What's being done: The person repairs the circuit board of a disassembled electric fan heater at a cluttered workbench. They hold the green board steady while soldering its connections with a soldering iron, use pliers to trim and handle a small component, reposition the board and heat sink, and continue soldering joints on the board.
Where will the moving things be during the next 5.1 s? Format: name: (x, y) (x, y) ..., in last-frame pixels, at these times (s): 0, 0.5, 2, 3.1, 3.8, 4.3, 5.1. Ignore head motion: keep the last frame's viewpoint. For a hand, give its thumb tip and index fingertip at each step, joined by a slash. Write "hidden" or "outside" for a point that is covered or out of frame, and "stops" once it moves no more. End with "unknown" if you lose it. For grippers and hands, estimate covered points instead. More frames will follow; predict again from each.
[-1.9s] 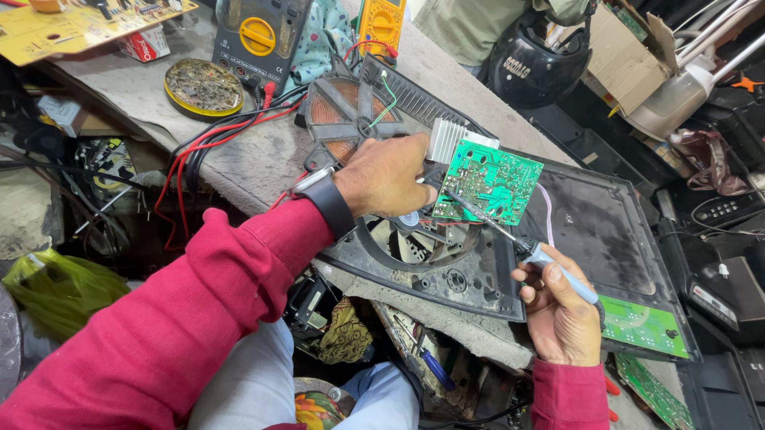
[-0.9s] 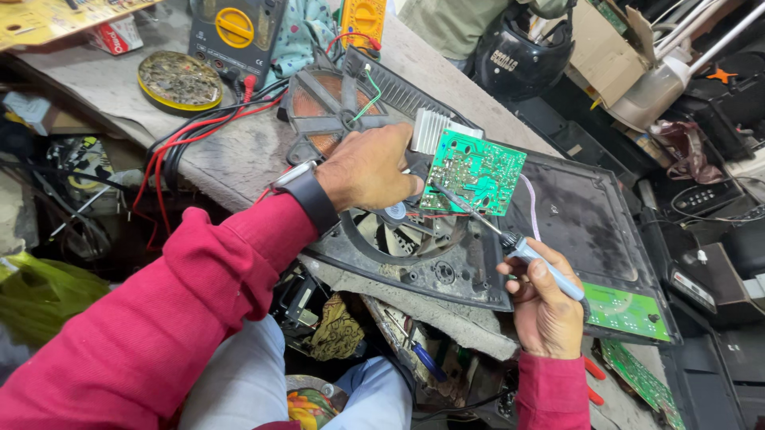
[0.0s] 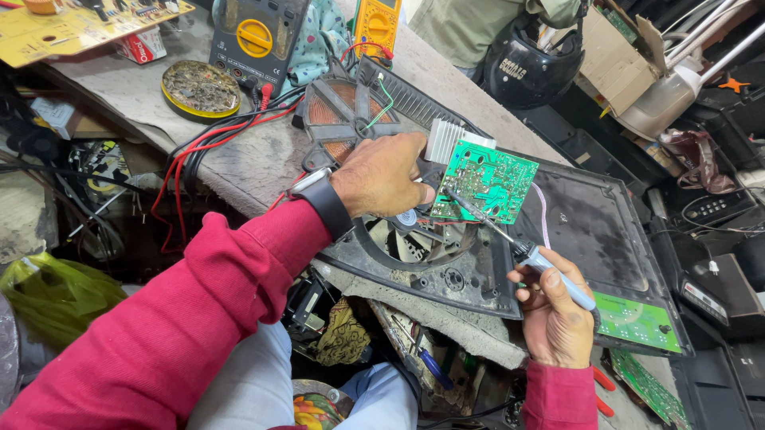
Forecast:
soldering iron with light blue handle: (533, 257) (556, 265) (566, 179) (503, 339) (496, 341) (499, 338) (511, 329)
left hand: (429, 196)/(412, 166) (427, 195)/(414, 164) (466, 208)/(454, 169) (442, 218)/(438, 168) (438, 221)/(434, 171) (438, 221)/(430, 174) (448, 221)/(445, 165)
right hand: (554, 273)/(543, 253) (580, 293)/(572, 257) (477, 237)/(569, 179) (507, 368)/(522, 336) (492, 367)/(510, 342) (497, 364)/(513, 337) (517, 359)/(526, 323)

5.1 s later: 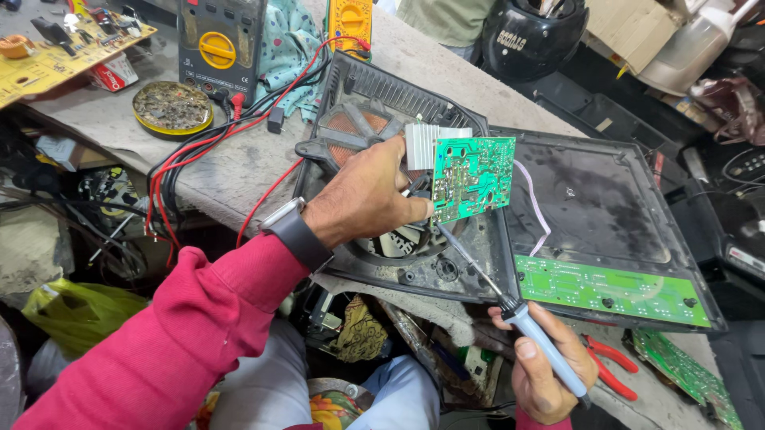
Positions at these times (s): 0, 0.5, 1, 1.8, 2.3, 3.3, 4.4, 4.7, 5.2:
soldering iron with light blue handle: (518, 314) (528, 302) (528, 302) (528, 310) (523, 315) (519, 317) (511, 324) (514, 320) (518, 307)
left hand: (432, 208)/(425, 149) (430, 206)/(411, 161) (423, 208)/(423, 157) (421, 211)/(419, 155) (427, 209)/(429, 148) (427, 209)/(434, 148) (424, 207)/(419, 151) (426, 205)/(424, 147) (425, 201)/(415, 153)
right hand: (525, 344)/(533, 306) (548, 331)/(542, 292) (542, 322)/(537, 290) (543, 334)/(542, 303) (527, 340)/(539, 310) (518, 342)/(535, 317) (504, 347)/(523, 329) (508, 344)/(530, 321) (521, 336)/(538, 307)

